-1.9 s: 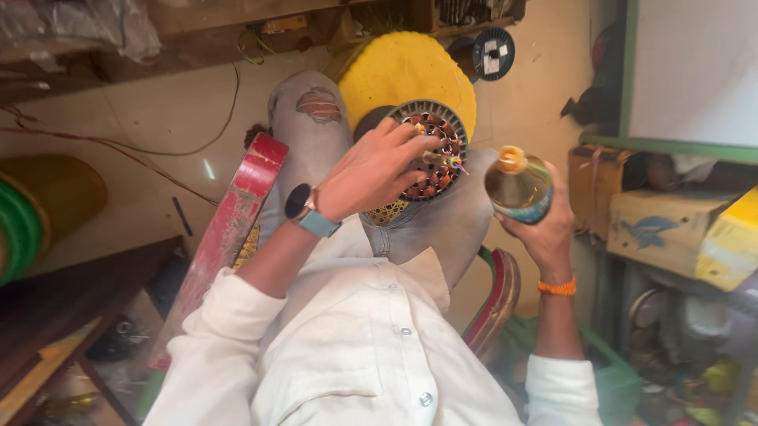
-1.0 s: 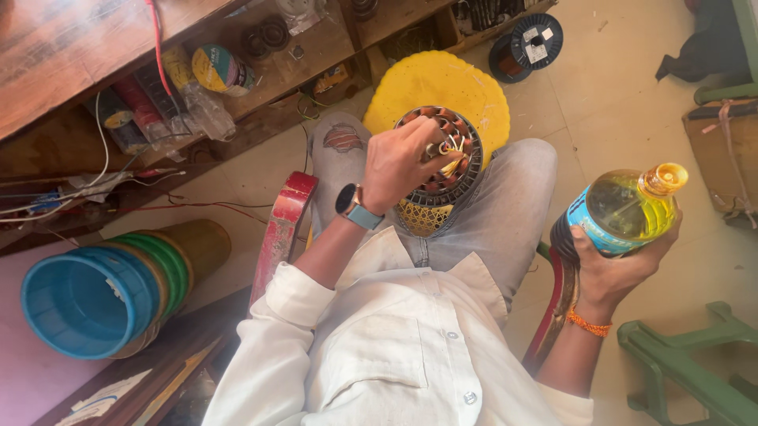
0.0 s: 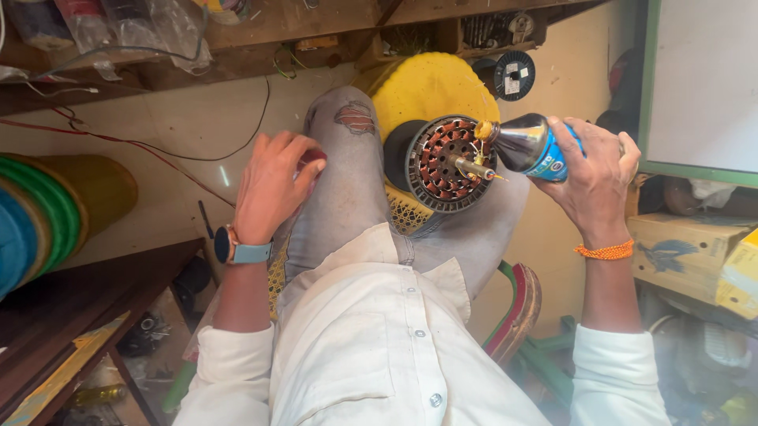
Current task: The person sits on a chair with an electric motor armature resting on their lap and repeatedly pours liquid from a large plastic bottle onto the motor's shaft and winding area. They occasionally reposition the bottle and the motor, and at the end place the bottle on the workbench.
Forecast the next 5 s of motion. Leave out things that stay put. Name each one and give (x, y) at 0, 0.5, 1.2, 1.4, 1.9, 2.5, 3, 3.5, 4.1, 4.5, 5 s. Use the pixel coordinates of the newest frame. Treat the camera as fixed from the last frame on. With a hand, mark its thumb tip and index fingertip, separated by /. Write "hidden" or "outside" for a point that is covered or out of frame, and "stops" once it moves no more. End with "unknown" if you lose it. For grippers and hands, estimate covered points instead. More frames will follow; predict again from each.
plastic bottle with blue label: (547, 148) (552, 161) (546, 168) (548, 153) (555, 180) (540, 197) (545, 171) (551, 179) (545, 203) (536, 218) (517, 222)
right hand: (528, 173)/(554, 124) (540, 188)/(551, 135) (531, 202)/(551, 139) (537, 186)/(548, 123) (544, 211)/(556, 152) (522, 228)/(567, 173) (534, 200)/(560, 146) (539, 207)/(560, 152) (533, 232)/(553, 177) (528, 247)/(545, 194) (511, 253)/(525, 196)

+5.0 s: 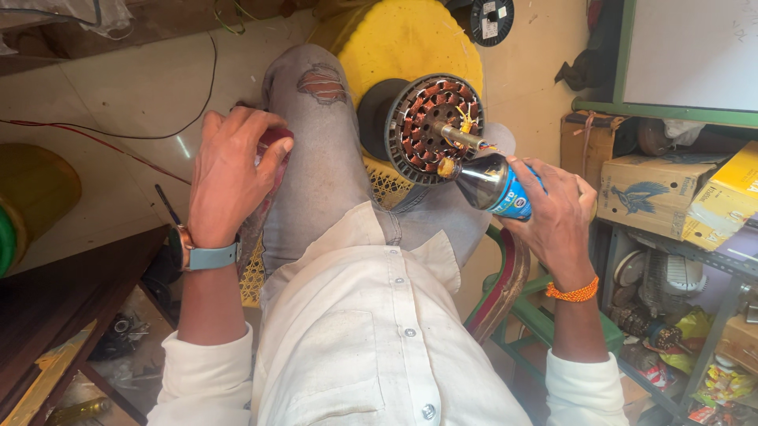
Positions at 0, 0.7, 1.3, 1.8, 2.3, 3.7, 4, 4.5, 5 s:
plastic bottle with blue label: (503, 187) (504, 195) (501, 191) (520, 180) (534, 165) (532, 131) (517, 165) (588, 258) (575, 267)
left hand: (287, 147)/(283, 131) (285, 145)/(281, 130) (283, 143)/(280, 132) (284, 142)/(280, 129) (282, 142)/(280, 129) (283, 139)/(279, 125) (300, 143)/(295, 126) (439, 158)/(480, 118) (434, 151)/(448, 129)
right hand: (498, 219)/(512, 159) (494, 223)/(514, 168) (491, 217)/(514, 170) (504, 202)/(532, 157) (517, 187)/(543, 143) (520, 163)/(540, 103) (506, 200)/(536, 139) (566, 288)/(629, 229) (567, 287)/(591, 248)

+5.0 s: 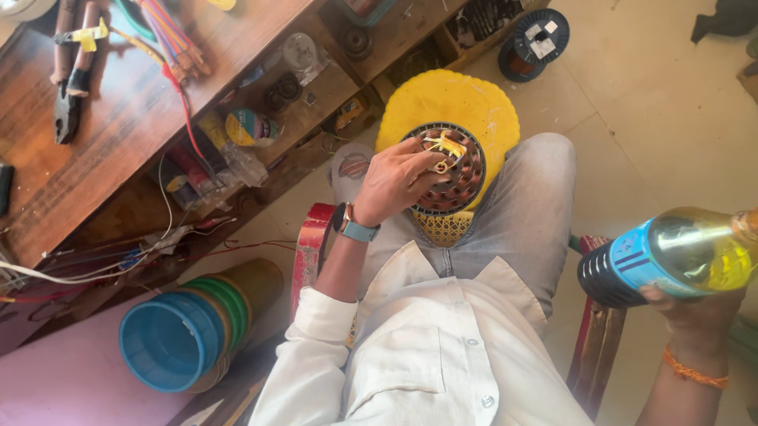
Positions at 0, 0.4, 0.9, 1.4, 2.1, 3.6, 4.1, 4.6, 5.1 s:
plastic bottle with blue label: (663, 259) (668, 249) (687, 232) (583, 97) (500, 78) (555, 101) (564, 134) (569, 150) (563, 156)
left hand: (438, 181)/(439, 160) (448, 171)/(439, 150) (452, 182)/(443, 137) (331, 204)/(325, 191) (346, 203)/(339, 187) (340, 206)/(337, 189) stops
right hand: (643, 286)/(695, 231) (641, 273)/(711, 218) (654, 261)/(726, 200) (564, 140)/(608, 43) (525, 102)/(475, 67) (573, 136)/(528, 74) (580, 170)/(548, 105) (580, 188)/(553, 120) (575, 193)/(548, 124)

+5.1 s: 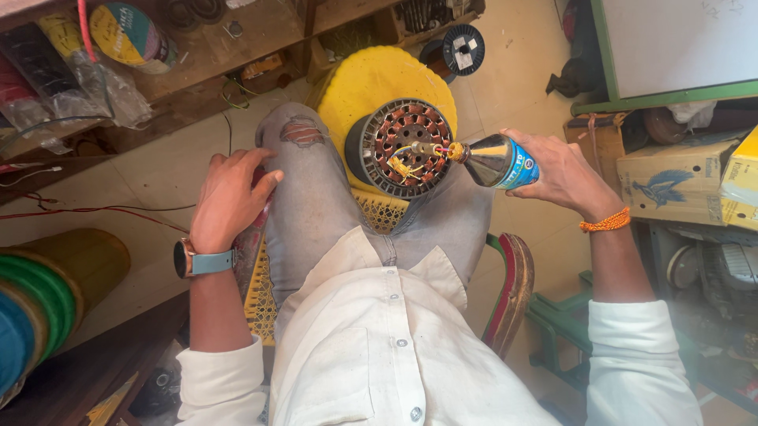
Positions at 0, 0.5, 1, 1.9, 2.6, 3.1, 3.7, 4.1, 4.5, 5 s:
plastic bottle with blue label: (509, 162) (502, 181) (496, 188) (517, 142) (505, 112) (482, 97) (502, 114) (495, 200) (374, 226) (309, 207)
left hand: (277, 178)/(270, 156) (276, 179)/(269, 157) (277, 180)/(270, 157) (278, 178)/(271, 155) (278, 175)/(270, 153) (278, 174)/(270, 152) (273, 172)/(269, 152) (320, 191)/(324, 163) (387, 286)/(376, 184) (336, 238)/(309, 169)
right hand: (512, 196)/(504, 131) (508, 213)/(500, 150) (503, 221)/(495, 157) (521, 174)/(509, 110) (512, 149)/(495, 80) (488, 132)/(460, 67) (498, 148)/(512, 76) (491, 220)/(517, 174) (360, 266)/(386, 181) (311, 242)/(316, 162)

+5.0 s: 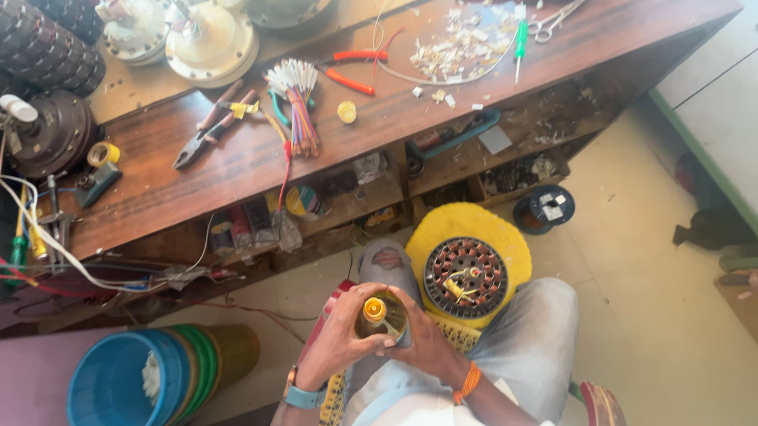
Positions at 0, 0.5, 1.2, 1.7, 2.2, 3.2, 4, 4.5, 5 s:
plastic bottle with blue label: (380, 319) (383, 311) (369, 311) (373, 309) (370, 313) (372, 313) (379, 311) (376, 320) (393, 329)
left hand: (394, 346)/(382, 288) (385, 331)/(397, 289) (367, 327)/(385, 296) (371, 327)/(391, 294) (368, 335)/(392, 297) (370, 335)/(388, 296) (379, 340)/(400, 292) (370, 360)/(394, 314) (396, 365)/(411, 314)
right hand: (380, 353)/(393, 286) (528, 209)/(524, 197) (467, 71)/(474, 67) (475, 66)/(477, 60) (474, 73)/(480, 65) (535, 49)/(545, 35) (583, 234)/(586, 227) (501, 268)/(510, 270) (466, 307)/(476, 304)

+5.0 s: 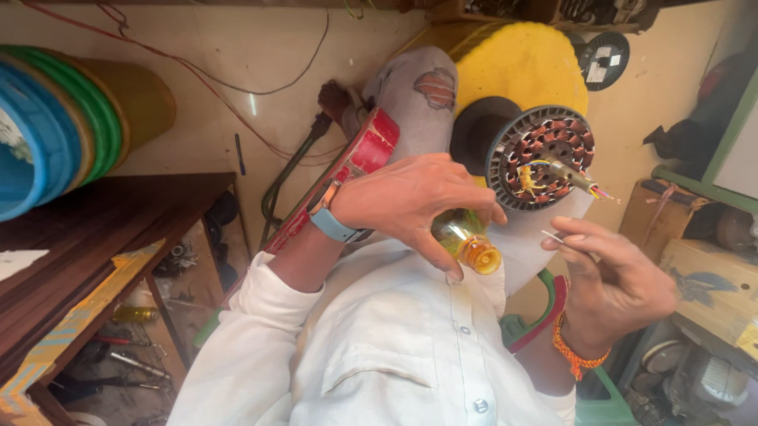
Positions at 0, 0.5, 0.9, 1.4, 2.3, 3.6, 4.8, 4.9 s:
plastic bottle with blue label: (459, 233) (452, 226) (462, 226) (467, 223) (429, 242) (439, 229) (436, 222) (437, 221)
thin metal pin: (552, 237) (541, 259) (533, 266) (526, 260) hidden hidden hidden hidden
left hand: (454, 280)/(494, 224) (490, 261)/(480, 206) (490, 261)/(480, 211) (478, 267)/(485, 211) (397, 274)/(461, 236) (410, 260)/(483, 224) (407, 252)/(478, 216) (407, 252)/(479, 217)
right hand: (568, 240)/(576, 235) (550, 265)/(555, 260) (535, 276)/(547, 270) (532, 268)/(543, 263) (528, 282)/(543, 275) (513, 265)/(499, 239) (488, 239)/(485, 235) (489, 236)/(486, 232)

